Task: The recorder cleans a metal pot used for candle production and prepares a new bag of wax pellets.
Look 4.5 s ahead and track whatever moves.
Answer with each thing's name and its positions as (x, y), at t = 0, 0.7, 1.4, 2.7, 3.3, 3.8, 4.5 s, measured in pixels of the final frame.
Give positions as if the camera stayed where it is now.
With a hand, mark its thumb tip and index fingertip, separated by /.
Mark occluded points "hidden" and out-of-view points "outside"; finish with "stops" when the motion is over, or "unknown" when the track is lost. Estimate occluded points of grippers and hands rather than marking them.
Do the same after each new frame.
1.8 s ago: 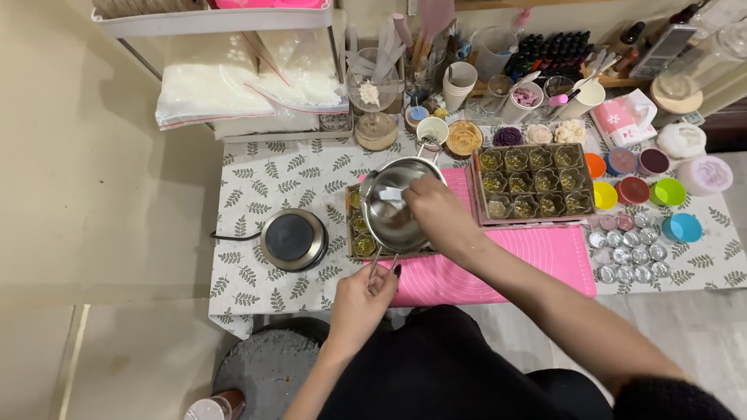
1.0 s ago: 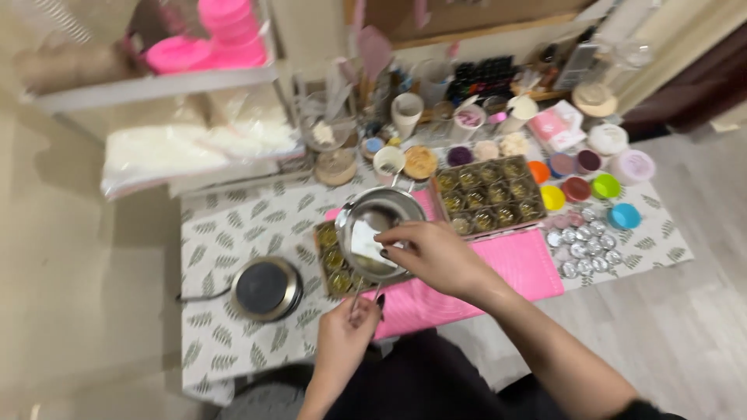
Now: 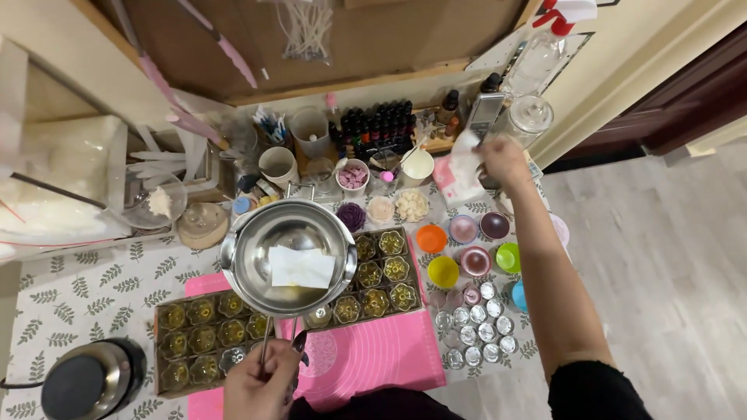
stainless steel melting pot: (288, 258) (292, 254) (300, 253) (328, 271) (338, 283) (345, 293) (327, 294)
large white tissue: (466, 152) (491, 118) (455, 173) (320, 295) (321, 296) (329, 305) (323, 306)
left hand: (296, 351)/(296, 357) (301, 348)/(304, 352) (306, 348)/(308, 353) (326, 366)/(323, 371) (325, 378)/(323, 379) (329, 383)/(328, 382) (315, 388)/(317, 394)
right hand: (481, 146)/(476, 152) (505, 138)/(505, 128) (473, 157)/(475, 154) (338, 292)/(317, 269) (350, 308)/(309, 286) (339, 320)/(329, 299) (347, 302)/(326, 289)

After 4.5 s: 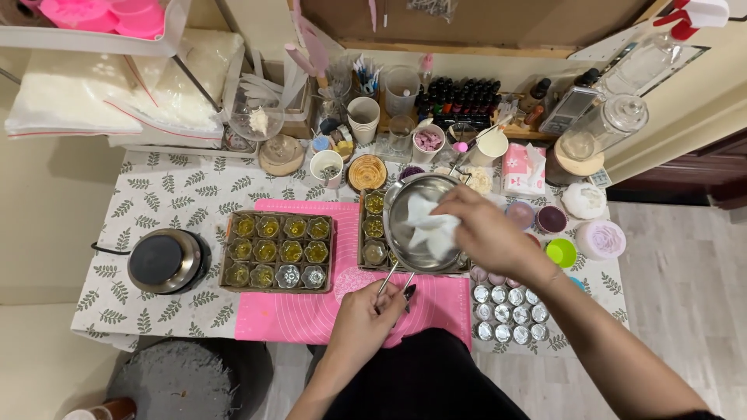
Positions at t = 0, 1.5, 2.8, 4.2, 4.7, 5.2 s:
stainless steel melting pot: (428, 222) (400, 218) (259, 235) (231, 243) (218, 244) (215, 243)
large white tissue: (430, 228) (389, 229) (254, 261) (221, 240) (181, 249) (188, 247)
left hand: (403, 297)/(401, 304) (392, 293)/(390, 309) (227, 310)/(228, 322) (188, 322)/(188, 327) (180, 320)/(181, 329) (180, 322)/(176, 335)
right hand: (451, 230)/(433, 215) (391, 241)/(383, 229) (265, 283)/(261, 271) (232, 268)/(231, 256) (197, 270)/(187, 238) (206, 269)/(198, 247)

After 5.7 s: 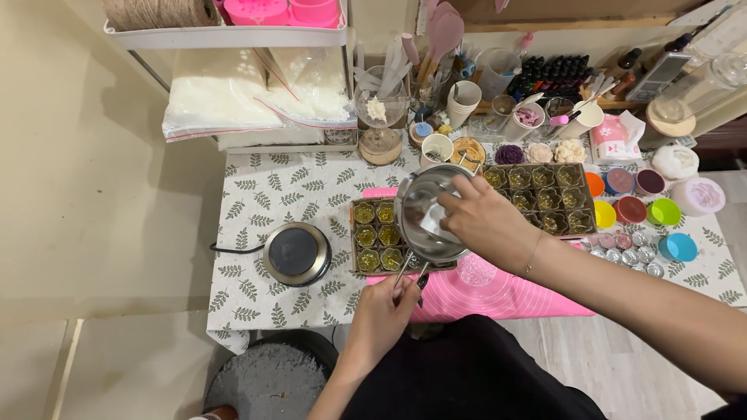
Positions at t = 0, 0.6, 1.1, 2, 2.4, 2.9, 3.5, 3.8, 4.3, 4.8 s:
stainless steel melting pot: (441, 212) (436, 210) (445, 212) (452, 215) (443, 209) (443, 202) (442, 198) (455, 208) (444, 207) (467, 212)
large white tissue: (433, 218) (465, 191) (427, 235) (422, 224) (444, 208) (469, 208) (491, 211) (512, 157) (465, 203) (463, 210)
left hand: (417, 286)/(411, 298) (414, 283)/(413, 292) (418, 288)/(413, 298) (424, 287)/(419, 298) (420, 282)/(417, 294) (430, 280)/(433, 293) (426, 272)/(427, 286) (427, 281)/(426, 294) (421, 281)/(422, 293) (445, 287)/(440, 304)
right hand: (460, 230)/(449, 224) (485, 224)/(457, 202) (436, 234)/(422, 219) (439, 239)/(446, 237) (473, 232)/(466, 223) (494, 241)/(479, 208) (507, 233)/(495, 212) (530, 186)/(511, 166) (489, 208)/(485, 198) (442, 225)/(428, 209)

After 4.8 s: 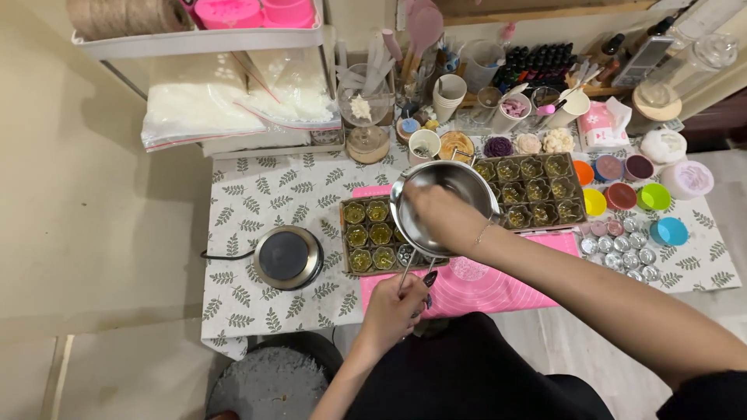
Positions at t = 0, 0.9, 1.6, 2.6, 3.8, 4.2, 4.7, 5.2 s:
stainless steel melting pot: (444, 208) (466, 210) (446, 201) (460, 206) (461, 212) (437, 185) (433, 160) (415, 157)
large white tissue: (438, 205) (439, 215) (423, 215) (433, 208) (441, 207) (411, 204) (402, 169) (405, 183)
left hand: (425, 284)/(422, 301) (443, 280)/(442, 296) (431, 272)/(430, 288) (442, 279)/(442, 294) (442, 287)/(437, 303) (431, 265)/(432, 278) (438, 241)/(438, 254) (418, 239)/(420, 251)
right hand: (421, 222)/(406, 207) (457, 224)/(438, 222) (428, 225)/(414, 213) (451, 232)/(436, 239) (448, 225)/(434, 216) (424, 202)/(417, 209) (408, 172)/(397, 170) (419, 189)/(402, 194)

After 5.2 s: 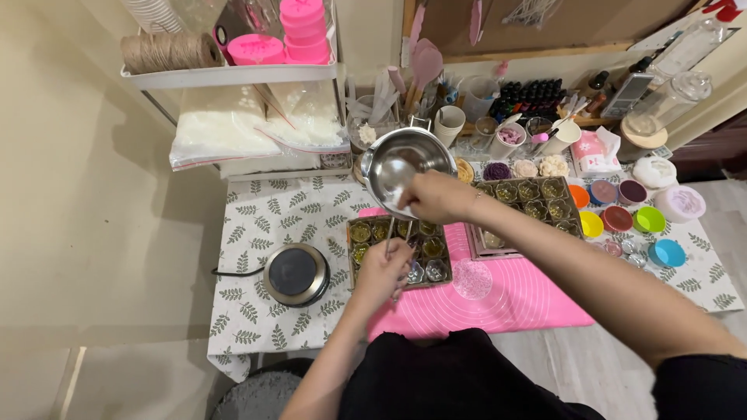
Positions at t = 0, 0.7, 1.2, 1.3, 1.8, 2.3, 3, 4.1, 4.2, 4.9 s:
stainless steel melting pot: (410, 173) (420, 171) (409, 168) (403, 168) (397, 173) (408, 182) (393, 177) (373, 201) (372, 201) (373, 223)
large white tissue: (400, 196) (404, 189) (401, 192) (393, 196) (399, 215) (416, 218) (420, 202) (419, 222) (419, 220) (425, 206)
left hand: (411, 248)/(413, 260) (407, 246)/(405, 259) (400, 246)/(395, 258) (398, 247)/(396, 261) (389, 253)/(390, 266) (389, 258)/(385, 273) (377, 251)/(376, 265) (379, 272)/(379, 289) (379, 272)/(379, 289) (352, 293)/(351, 305)
right hand: (413, 202)/(398, 206) (423, 200)/(414, 198) (398, 196)/(394, 195) (396, 201)/(378, 193) (402, 231)/(390, 215) (417, 234)/(406, 222) (428, 224)/(413, 214) (418, 212)/(415, 206) (416, 214)/(412, 209) (429, 201)/(428, 179)

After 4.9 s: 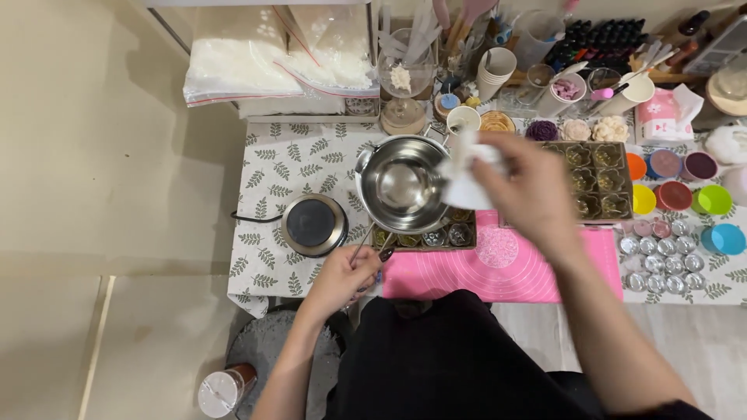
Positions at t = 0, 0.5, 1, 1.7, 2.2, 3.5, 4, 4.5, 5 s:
stainless steel melting pot: (405, 184) (412, 194) (424, 194) (421, 178) (398, 171) (391, 154) (344, 164) (312, 154) (312, 147)
large white tissue: (469, 170) (399, 179) (448, 162) (461, 171) (456, 209) (371, 203) (484, 161) (519, 226) (519, 253)
left hand: (379, 258)/(377, 271) (397, 265)/(388, 276) (409, 267)/(402, 277) (406, 255)/(405, 268) (400, 249)/(401, 265) (389, 245)/(391, 255) (337, 231)/(343, 235) (264, 150)/(256, 174) (253, 140)/(245, 129)
right hand: (475, 166)/(476, 138) (403, 171)/(397, 172) (449, 161)/(440, 155) (472, 159)/(475, 139) (469, 182)/(473, 176) (383, 208)/(362, 183) (490, 172)/(474, 150) (534, 230)/(530, 215) (536, 259)/(534, 245)

